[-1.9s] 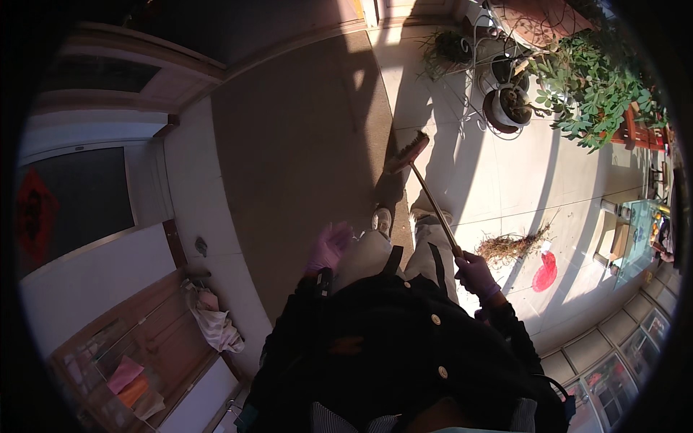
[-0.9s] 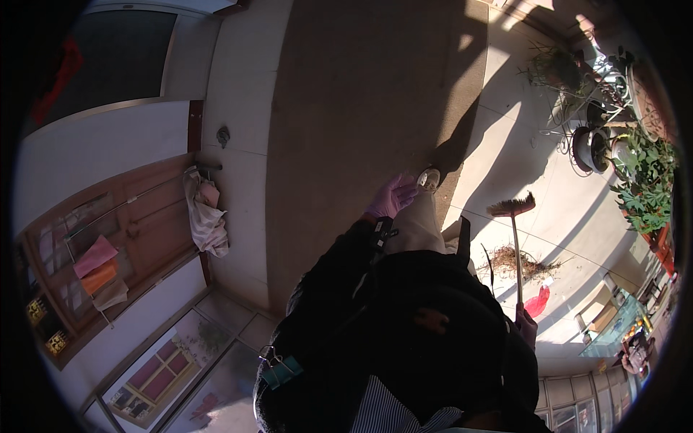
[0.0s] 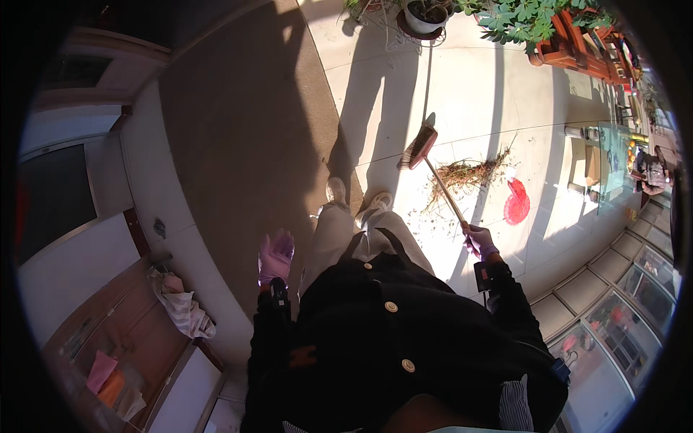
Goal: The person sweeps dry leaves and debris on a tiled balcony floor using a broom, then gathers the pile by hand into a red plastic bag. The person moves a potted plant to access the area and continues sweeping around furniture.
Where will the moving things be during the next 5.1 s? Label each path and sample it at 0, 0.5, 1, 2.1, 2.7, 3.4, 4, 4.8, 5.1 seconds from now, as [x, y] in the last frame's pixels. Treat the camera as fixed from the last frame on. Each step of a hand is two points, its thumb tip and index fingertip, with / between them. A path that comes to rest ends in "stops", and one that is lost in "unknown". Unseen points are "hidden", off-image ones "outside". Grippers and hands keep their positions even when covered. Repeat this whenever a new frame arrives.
broom with reddish head: [441, 185] [425, 186] [492, 183] [530, 68] [591, 128] [581, 38] [594, 69] [597, 104] [591, 75]
left hand: [263, 234]/[282, 229] [283, 214]/[302, 212] [332, 167]/[349, 172] [460, 34]/[458, 52] [548, 63]/[545, 75] [557, 31]/[558, 41] [564, 29]/[566, 39] [579, 50]/[576, 60] [579, 55]/[576, 65]
right hand: [461, 226]/[458, 226] [448, 241]/[448, 236] [484, 235]/[479, 232] [534, 88]/[532, 93] [590, 148]/[587, 152] [584, 49]/[581, 51] [602, 91]/[603, 96] [603, 126]/[599, 126] [595, 94]/[591, 96]

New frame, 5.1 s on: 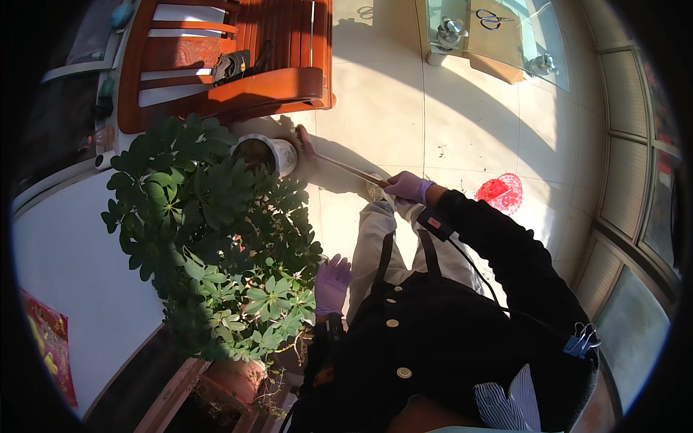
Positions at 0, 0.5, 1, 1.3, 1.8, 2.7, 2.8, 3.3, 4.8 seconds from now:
broom with reddish head: [344, 167] [370, 150] [435, 140] [472, 175] [529, 251] [547, 278] [549, 277] [553, 274] [548, 271]
left hand: [321, 264]/[338, 256] [297, 272]/[314, 265] [299, 224]/[319, 222] [304, 214]/[323, 215] [348, 192]/[366, 196] [440, 194]/[445, 200] [435, 193]/[440, 200] [437, 200]/[443, 206] [430, 203]/[438, 210]
right hand: [385, 189]/[389, 192] [426, 171]/[425, 178] [460, 194]/[454, 196] [478, 228]/[471, 227] [506, 291]/[501, 285] [529, 297]/[524, 299] [532, 295]/[527, 297] [538, 289]/[535, 288] [533, 289]/[529, 291]

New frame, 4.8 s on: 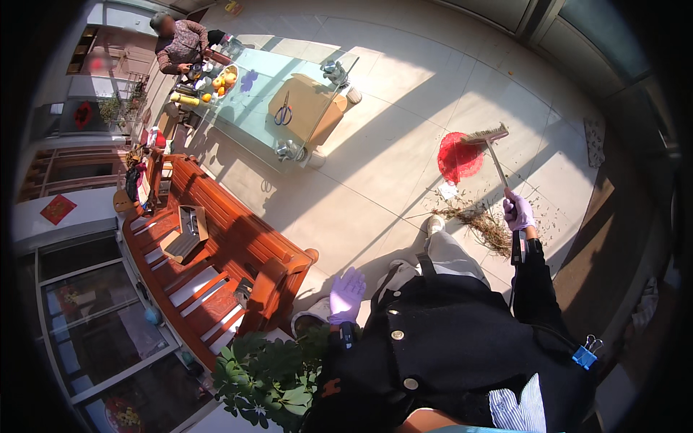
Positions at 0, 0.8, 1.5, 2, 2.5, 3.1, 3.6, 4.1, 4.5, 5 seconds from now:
broom with reddish head: [496, 161] [397, 135] [463, 110] [484, 100] [502, 36] [546, 78] [501, 3] outside [496, 12] outside
left hand: [335, 274]/[353, 267] [342, 270]/[360, 264] [345, 215]/[363, 212] [329, 94]/[345, 98] [365, 29]/[379, 38] outside/[448, 11] outside outside outside outside
right hand: [508, 188]/[508, 194] [424, 166]/[423, 166] [491, 152]/[485, 152] [500, 133]/[502, 140] [514, 60]/[513, 65] [557, 104]/[556, 112] [525, 28]/[525, 30] outside [507, 25]/[508, 33] [522, 9]/[521, 18]

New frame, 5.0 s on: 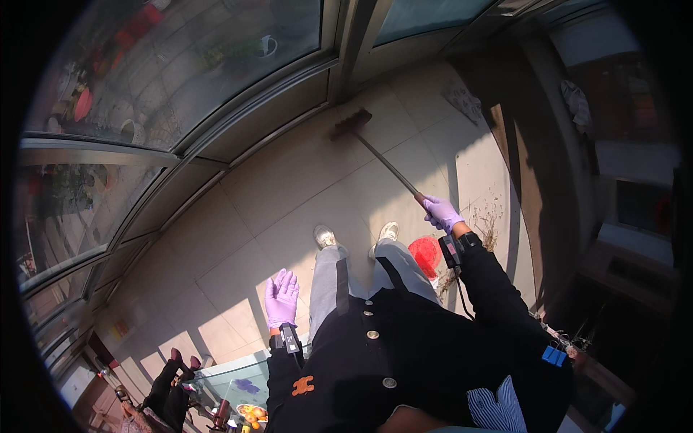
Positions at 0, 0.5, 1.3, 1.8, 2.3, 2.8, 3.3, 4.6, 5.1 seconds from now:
broom with reddish head: [381, 158] [439, 206] [459, 93] [502, 159] [511, 116] [530, 210] [534, 213] [542, 227] [530, 212]
bunch of dry stems and leaves: [483, 236] [483, 236] [483, 236] [483, 236] [483, 236] [483, 236] [483, 236] [496, 255] [488, 254]
left hand: [267, 277]/[283, 270] [302, 263]/[316, 260] [380, 133]/[387, 142] [411, 73]/[419, 85] [421, 70]/[422, 84] [492, 98]/[490, 111] [523, 109]/[515, 120] [551, 140]/[547, 148] [550, 136]/[545, 144]
right hand: [420, 196]/[419, 197] [461, 254]/[460, 251] [475, 121]/[472, 129] [517, 194]/[512, 201] [514, 141]/[510, 150] [530, 243]/[525, 245] [522, 231]/[516, 233] [540, 235]/[532, 237] [525, 229]/[518, 232]

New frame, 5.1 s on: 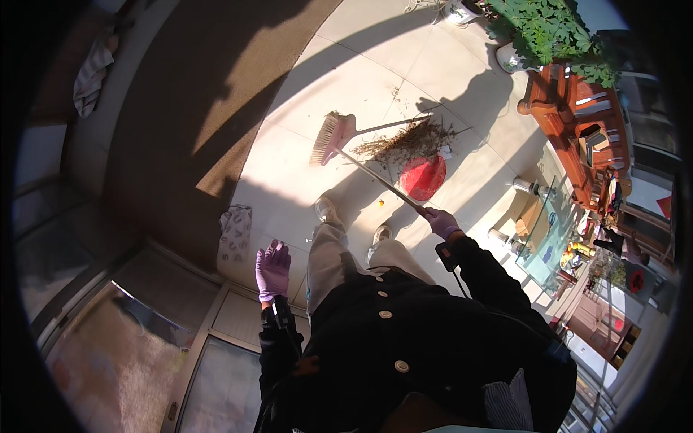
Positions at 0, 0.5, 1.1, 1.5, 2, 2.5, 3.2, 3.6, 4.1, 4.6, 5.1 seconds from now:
broom with reddish head: [371, 173] [414, 93] [471, 143] [499, 134] [509, 184] [481, 213] [507, 196] [538, 172] [495, 181] [481, 186] [466, 178]
bunch of dry stems and leaves: [409, 143] [409, 143] [449, 134] [463, 135] [463, 135] [426, 155] [400, 147] stops
left hand: [260, 249]/[276, 241] [310, 244]/[324, 235] [373, 232]/[382, 225] [386, 224]/[393, 221] [378, 220]/[389, 220] [341, 228]/[352, 229] [393, 241]/[399, 243] [446, 244]/[451, 245] [430, 244]/[434, 245] [396, 207]/[393, 207] [391, 168]/[389, 146]
right hand: [421, 211]/[422, 208] [467, 152]/[472, 134] [506, 185]/[498, 172] [496, 177]/[497, 166] [507, 239]/[508, 226] [470, 261]/[472, 251] [492, 235]/[491, 228] [531, 205]/[532, 196] [492, 241]/[495, 229] [457, 232]/[463, 230] [418, 164]/[428, 149]

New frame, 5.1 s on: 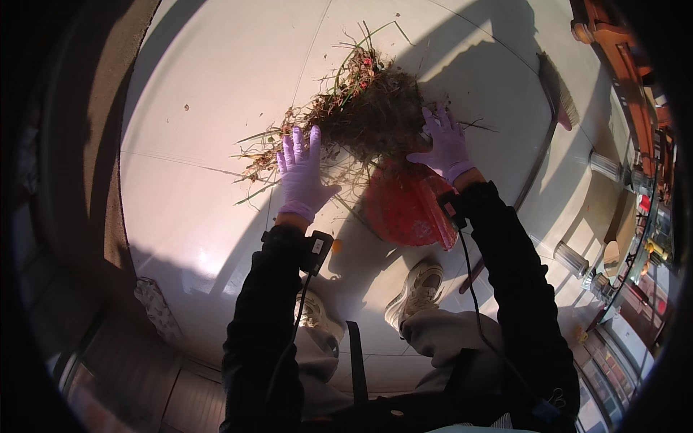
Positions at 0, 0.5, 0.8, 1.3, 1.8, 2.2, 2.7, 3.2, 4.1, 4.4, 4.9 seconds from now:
red plastic bag: [408, 205] [408, 205] [408, 205] [408, 205] [408, 205] [418, 200] [393, 175] [394, 165] [405, 147] [377, 147] [331, 158]
bunch of dry stems and leaves: [357, 114] [340, 118] [339, 125] [339, 130] [376, 182] [379, 187] [371, 156] [379, 173] [385, 152] [356, 134] [319, 153]
small white paper packet: [441, 131] [441, 131] [441, 131] [441, 131] [441, 131] [441, 131] [441, 131] [441, 131] [441, 131] [441, 131] [417, 137]
left hand: [337, 182]/[313, 126] [323, 166]/[306, 115] [319, 146]/[304, 115] [341, 141]/[343, 128] [366, 173]/[375, 158] [373, 187]/[381, 166] [391, 171]/[399, 158] [390, 167]/[405, 158] [393, 155]/[393, 141] [379, 159]/[373, 139] [328, 164]/[321, 156]
right hand: [415, 153]/[435, 109] [378, 132]/[349, 93] [359, 124]/[351, 112] [338, 154]/[332, 122] [436, 225]/[443, 184] [428, 204]/[444, 172] [394, 184]/[395, 152] [397, 191]/[405, 147] [416, 154]/[419, 123] [404, 151]/[396, 125] [418, 144]/[420, 139]

